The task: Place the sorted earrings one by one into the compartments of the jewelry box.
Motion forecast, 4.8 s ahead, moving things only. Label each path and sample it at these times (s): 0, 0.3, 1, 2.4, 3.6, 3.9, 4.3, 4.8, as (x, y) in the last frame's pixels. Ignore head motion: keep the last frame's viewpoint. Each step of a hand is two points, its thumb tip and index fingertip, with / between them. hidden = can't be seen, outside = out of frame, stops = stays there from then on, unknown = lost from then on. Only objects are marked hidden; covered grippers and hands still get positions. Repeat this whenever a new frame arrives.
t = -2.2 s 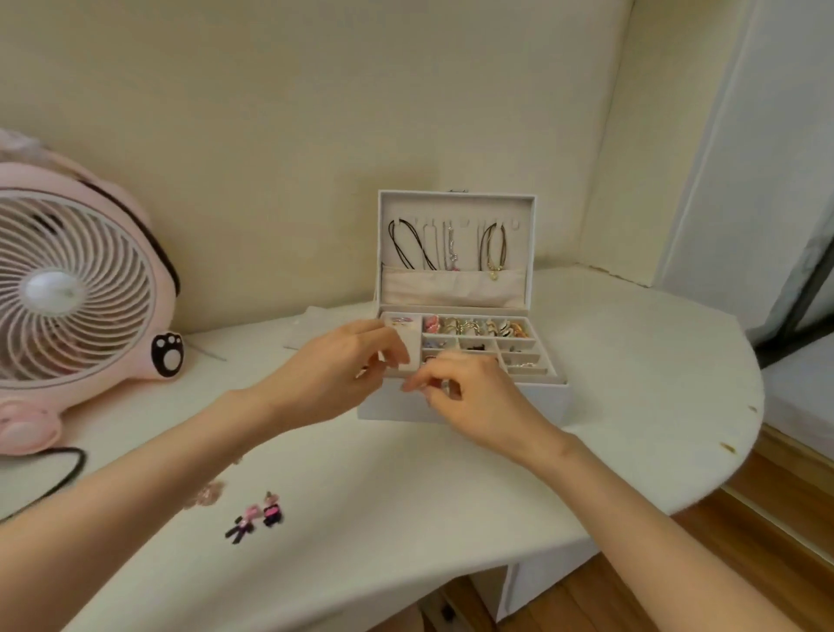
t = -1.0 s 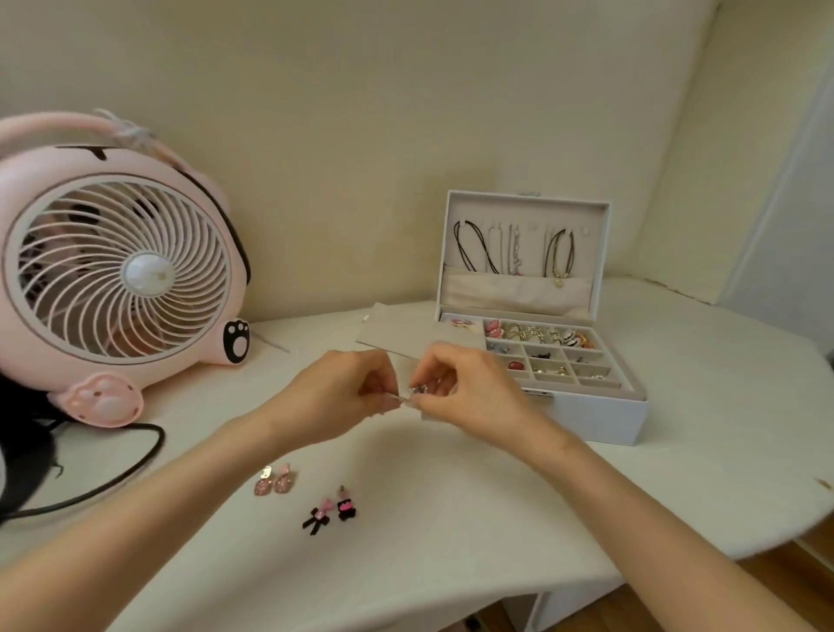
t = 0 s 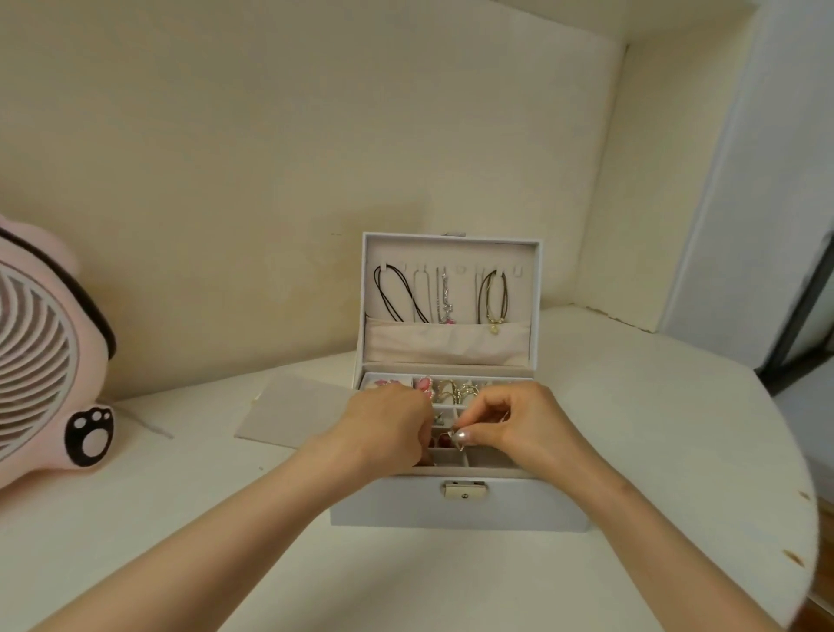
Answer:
silver earring: (399, 471) (426, 459) hidden hidden hidden (419, 473) hidden hidden
silver earring: (457, 440) (448, 443) hidden hidden hidden (440, 474) hidden hidden
black and pink bow earring: outside outside outside outside outside outside outside (248, 624)
black and pink bear earring: outside outside outside outside outside outside outside (292, 599)
left hand: (424, 430)/(424, 429) (423, 419)/(430, 415) (429, 430)/(434, 426) (418, 421)/(428, 421) (377, 438)/(362, 445) (254, 584)/(223, 575) outside (284, 587)/(259, 583)
right hand: (451, 439)/(455, 434) (443, 445)/(445, 443) (450, 446)/(444, 447) (454, 441)/(445, 453) (411, 449)/(419, 452) outside/(260, 631) outside (303, 558)/(305, 570)

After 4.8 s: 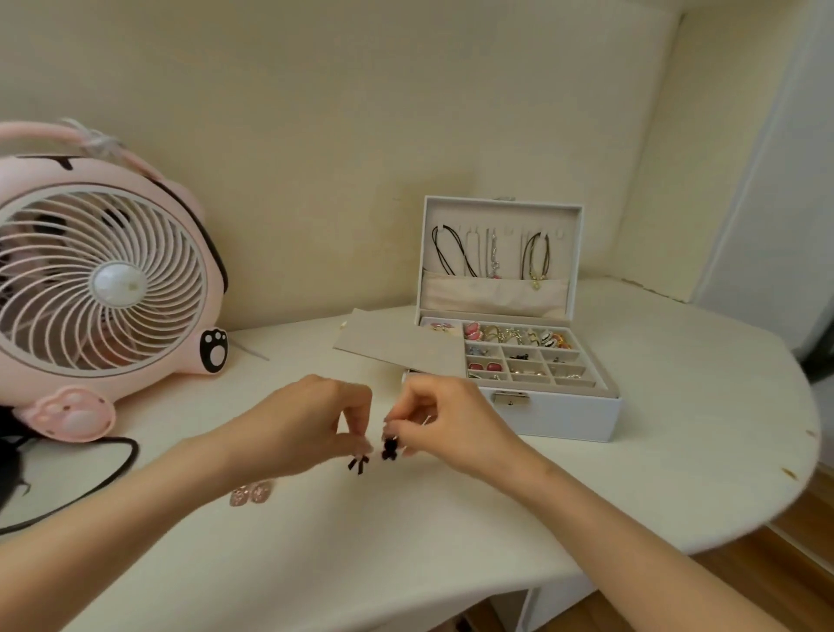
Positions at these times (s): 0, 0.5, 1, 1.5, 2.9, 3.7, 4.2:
black and pink bow earring: (358, 460) (500, 376) (532, 380) (528, 380) hidden hidden hidden
black and pink bear earring: (390, 446) (528, 360) (555, 362) (549, 359) (532, 388) hidden hidden
left hand: (380, 442)/(365, 434) (504, 364)/(507, 361) (533, 375)/(537, 373) (534, 368)/(533, 357) (523, 396)/(502, 375) (475, 434)/(479, 399) (457, 469)/(460, 432)
right hand: (392, 426)/(399, 428) (529, 354)/(527, 343) (553, 359)/(556, 347) (542, 360)/(543, 348) (541, 376)/(529, 382) (529, 398)/(530, 387) (513, 431)/(517, 421)

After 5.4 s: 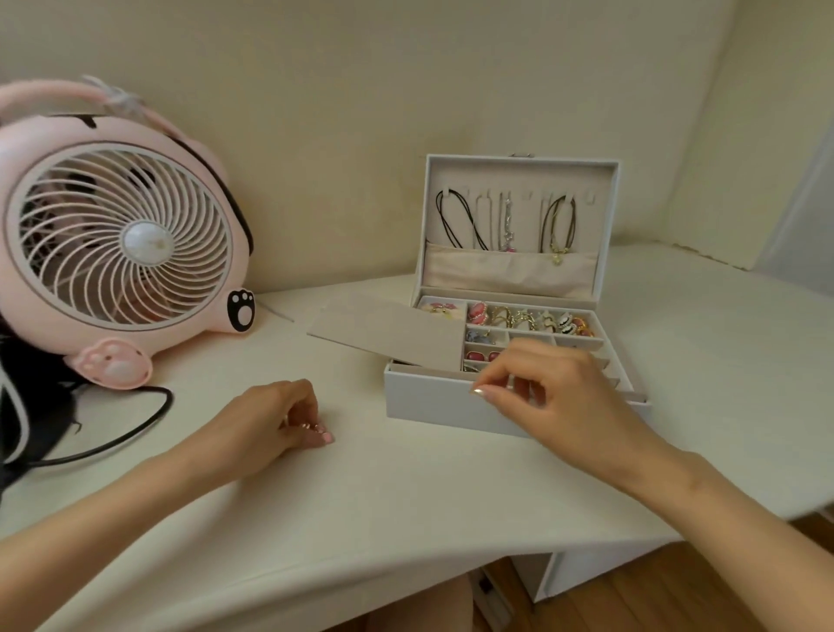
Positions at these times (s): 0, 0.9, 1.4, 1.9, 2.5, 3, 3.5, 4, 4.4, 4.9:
pink drop earring with gold stud: (306, 426) (473, 373) (577, 363) (583, 376) stops
pink drop earring with pink stud: (319, 429) (483, 376) (613, 346) (609, 365) (617, 358) (609, 384) (607, 387) (613, 384) stops
left hand: (335, 436)/(316, 423) (479, 380)/(461, 374) (585, 352)/(582, 352) (589, 372)/(593, 368) (591, 373)/(601, 371) (572, 339)/(565, 340) (566, 340)/(558, 343) (558, 339)/(547, 337) (513, 347)/(469, 385) (424, 385)/(378, 369)
right hand: (477, 389)/(473, 394) (470, 386)/(487, 384) (610, 344)/(616, 338) (612, 362)/(607, 357) (621, 358)/(617, 354) (592, 382)/(597, 372) (604, 368)/(622, 371) (607, 354)/(622, 359) (619, 346)/(610, 353) (654, 375)/(651, 347)

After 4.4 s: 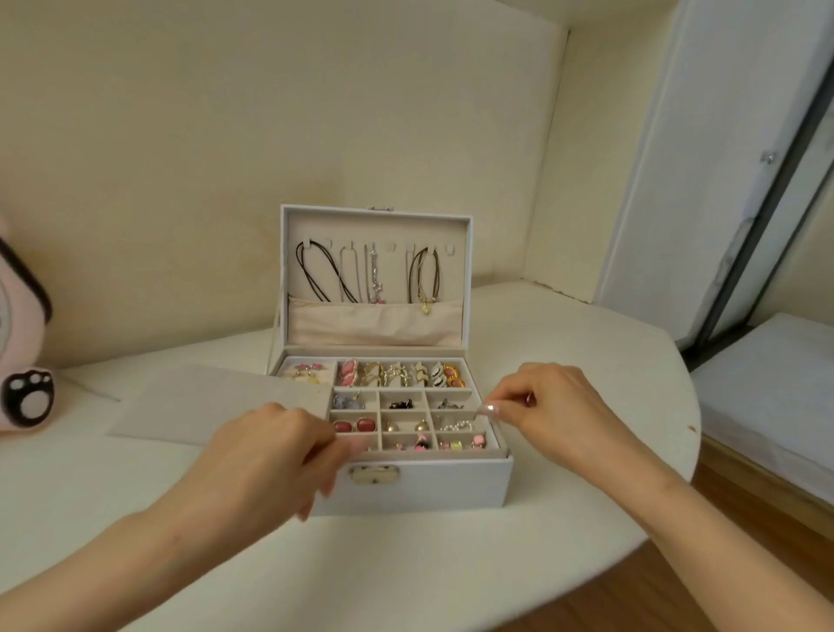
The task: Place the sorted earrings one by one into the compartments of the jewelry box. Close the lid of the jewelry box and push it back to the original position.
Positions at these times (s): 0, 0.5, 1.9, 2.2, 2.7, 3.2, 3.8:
white jewelry box: (375, 401) (375, 401) (375, 401) (374, 412) (375, 431) (375, 432) (384, 323)
left hand: (370, 423)/(326, 471) (275, 476)/(220, 461) (264, 254)/(278, 281) (237, 251)/(285, 283) (257, 369)/(288, 361) (288, 498)/(266, 456) (337, 338)/(323, 366)
right hand: (481, 400)/(475, 409) (515, 426)/(509, 400) (484, 256)/(471, 275) (514, 253)/(471, 272) (486, 379)/(476, 362) (485, 460)/(525, 422) (436, 296)/(478, 308)

